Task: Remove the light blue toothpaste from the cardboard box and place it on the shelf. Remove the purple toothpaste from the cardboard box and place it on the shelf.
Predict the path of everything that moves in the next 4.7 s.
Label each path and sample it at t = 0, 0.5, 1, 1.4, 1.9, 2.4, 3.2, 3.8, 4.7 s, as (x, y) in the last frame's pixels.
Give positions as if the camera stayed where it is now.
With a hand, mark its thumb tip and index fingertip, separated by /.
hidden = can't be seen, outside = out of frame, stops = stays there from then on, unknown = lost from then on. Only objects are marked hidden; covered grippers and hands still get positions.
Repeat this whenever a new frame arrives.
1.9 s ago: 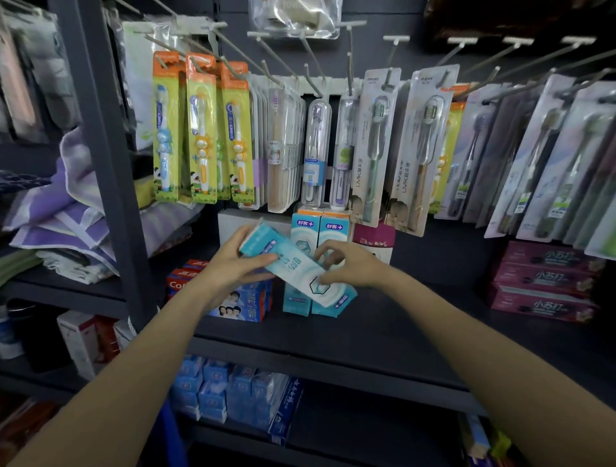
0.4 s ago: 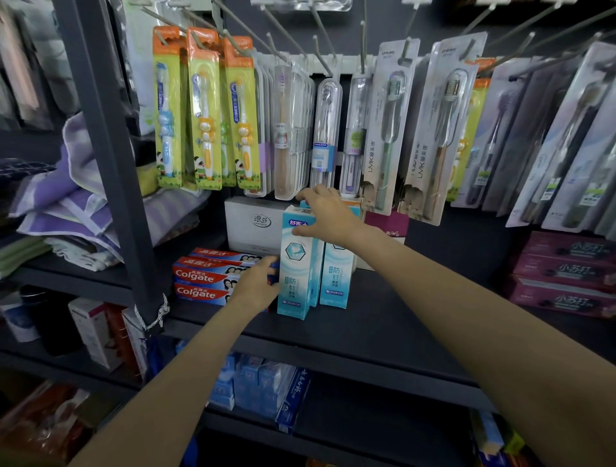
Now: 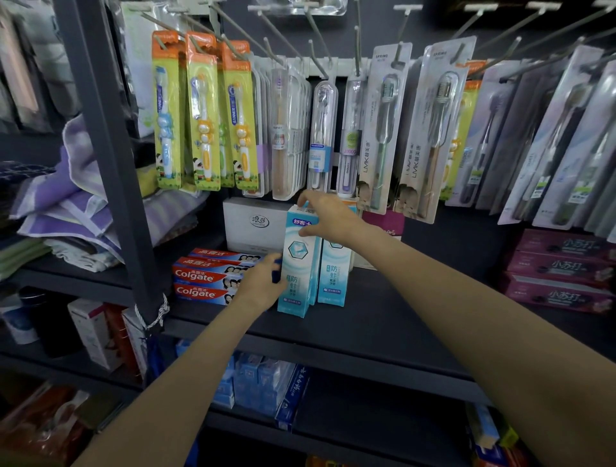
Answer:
light blue toothpaste box: (298, 262) (302, 265) (291, 263) (292, 262) (288, 271) (288, 271) (288, 271) (288, 271) (291, 259)
purple toothpaste box: hidden hidden hidden hidden hidden outside outside (435, 352) (334, 265)
left hand: (285, 280)/(283, 255) (297, 285)/(291, 259) (292, 283)/(280, 262) (285, 282)/(273, 260) (314, 340)/(321, 315) outside outside (413, 381)/(412, 356) (305, 279)/(276, 266)
right hand: (298, 233)/(299, 205) (308, 235)/(300, 206) (291, 236)/(291, 203) (291, 240)/(295, 203) (338, 270)/(334, 241) outside outside (427, 379)/(413, 356) (328, 289)/(340, 271)

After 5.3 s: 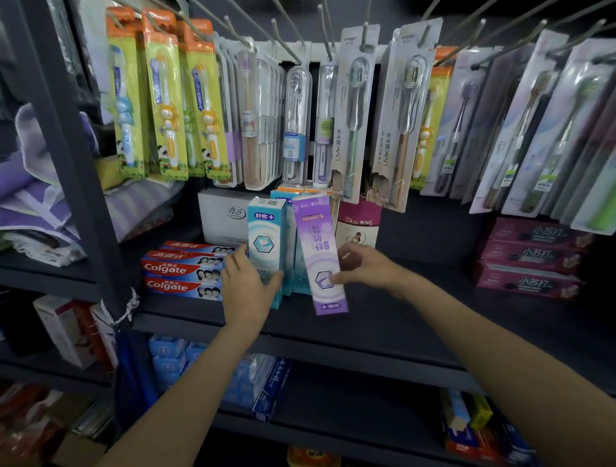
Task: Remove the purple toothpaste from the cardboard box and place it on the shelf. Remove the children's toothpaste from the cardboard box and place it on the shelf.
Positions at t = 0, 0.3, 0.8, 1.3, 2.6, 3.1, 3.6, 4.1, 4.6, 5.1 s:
purple toothpaste box: (321, 254) (358, 249) (322, 277) (314, 259) (307, 253) (307, 245) stops
blue and yellow children's toothpaste box: outside outside outside outside outside outside outside outside outside (252, 394)
left hand: (279, 272)/(244, 248) (280, 265)/(252, 242) (277, 264)/(251, 239) (279, 262)/(255, 248) (279, 265)/(251, 247) (298, 303)/(304, 281) outside outside outside (232, 392)/(249, 366)
right hand: (330, 281)/(332, 264) (374, 257)/(371, 247) (311, 260)/(304, 226) (309, 234)/(297, 200) (312, 233)/(329, 188) (333, 275)/(332, 252) outside outside outside (271, 400)/(276, 376)

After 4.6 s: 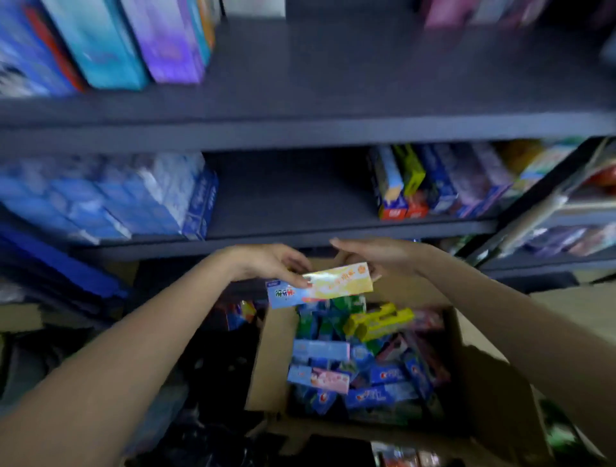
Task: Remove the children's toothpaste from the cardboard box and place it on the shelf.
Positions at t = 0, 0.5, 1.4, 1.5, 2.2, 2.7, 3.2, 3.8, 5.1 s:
blue and yellow children's toothpaste box: (320, 285) (110, 193) outside outside hidden hidden outside stops
blue and pink children's toothpaste box: (321, 350) (321, 350) (321, 350) (321, 350) (321, 350) (307, 351) (219, 265) outside hidden
left hand: (307, 287)/(314, 277) (82, 198)/(107, 166) outside outside (276, 348)/(287, 331) (274, 347)/(284, 322) (199, 283)/(207, 261) outside (283, 325)/(295, 298)
right hand: (328, 243)/(332, 273) (136, 190)/(143, 164) outside outside (334, 340)/(335, 349) (313, 331)/(322, 333) (234, 208)/(241, 232) outside (320, 308)/(322, 317)

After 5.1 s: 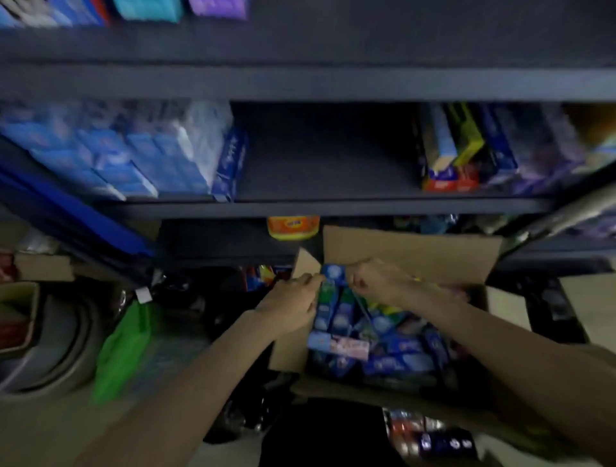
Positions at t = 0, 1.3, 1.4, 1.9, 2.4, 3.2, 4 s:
blue and pink children's toothpaste box: (339, 346) outside outside outside outside outside outside
left hand: (315, 296)/(327, 269) outside outside outside outside outside outside
right hand: (353, 282)/(354, 290) outside outside outside outside outside outside

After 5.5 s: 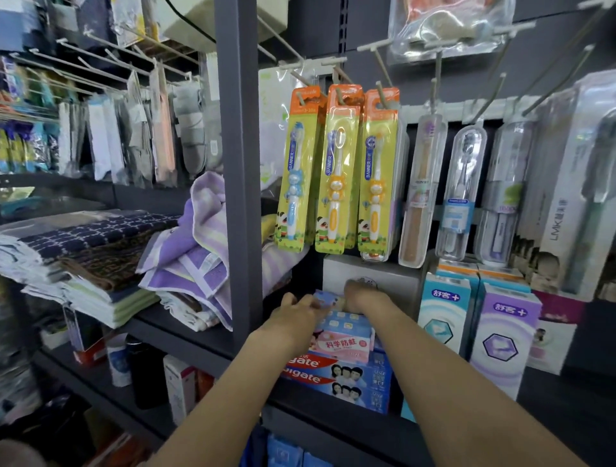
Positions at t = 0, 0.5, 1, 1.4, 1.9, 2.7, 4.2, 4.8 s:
blue and yellow children's toothpaste box: (329, 299) (332, 302) (331, 305) (338, 315) (338, 315) hidden hidden hidden
left hand: (303, 329)/(330, 301) (307, 324)/(328, 297) (309, 344)/(330, 298) (304, 373)/(327, 309) (331, 385)/(346, 346) outside outside outside
right hand: (347, 300)/(350, 284) (365, 309)/(354, 297) (362, 309)/(351, 306) (362, 314)/(348, 300) (388, 371)/(365, 333) outside outside outside

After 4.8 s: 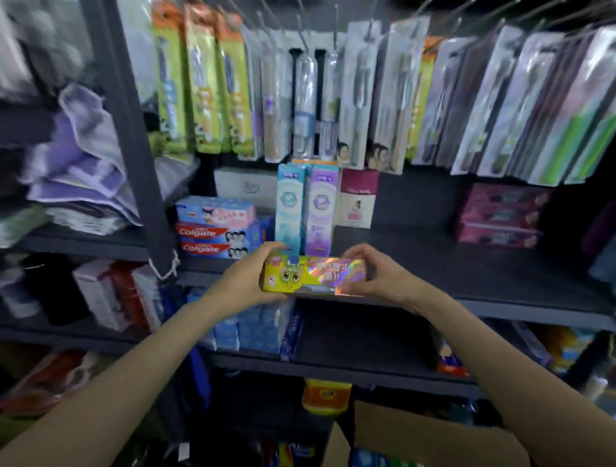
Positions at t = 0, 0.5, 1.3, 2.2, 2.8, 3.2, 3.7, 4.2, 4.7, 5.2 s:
yellow cartoon toothpaste box: (315, 275) (237, 210) (218, 184) (229, 183) (223, 186) (220, 186) (219, 186) (238, 197) hidden hidden
yellow cartoon toothpaste box: outside outside outside outside outside outside outside outside outside (460, 459)
left hand: (287, 299)/(287, 250) (207, 234)/(199, 192) (208, 230)/(197, 200) (220, 176)/(223, 175) (211, 218)/(218, 195) (218, 225)/(221, 193) (212, 232)/(214, 208) (325, 320)/(335, 305) outside (430, 453)/(438, 423)
right hand: (342, 293)/(343, 264) (258, 218)/(262, 199) (243, 185)/(240, 174) (212, 154)/(224, 137) (248, 187)/(239, 176) (238, 189)/(233, 172) (244, 187)/(237, 169) (335, 261)/(323, 261) outside (472, 461)/(471, 462)

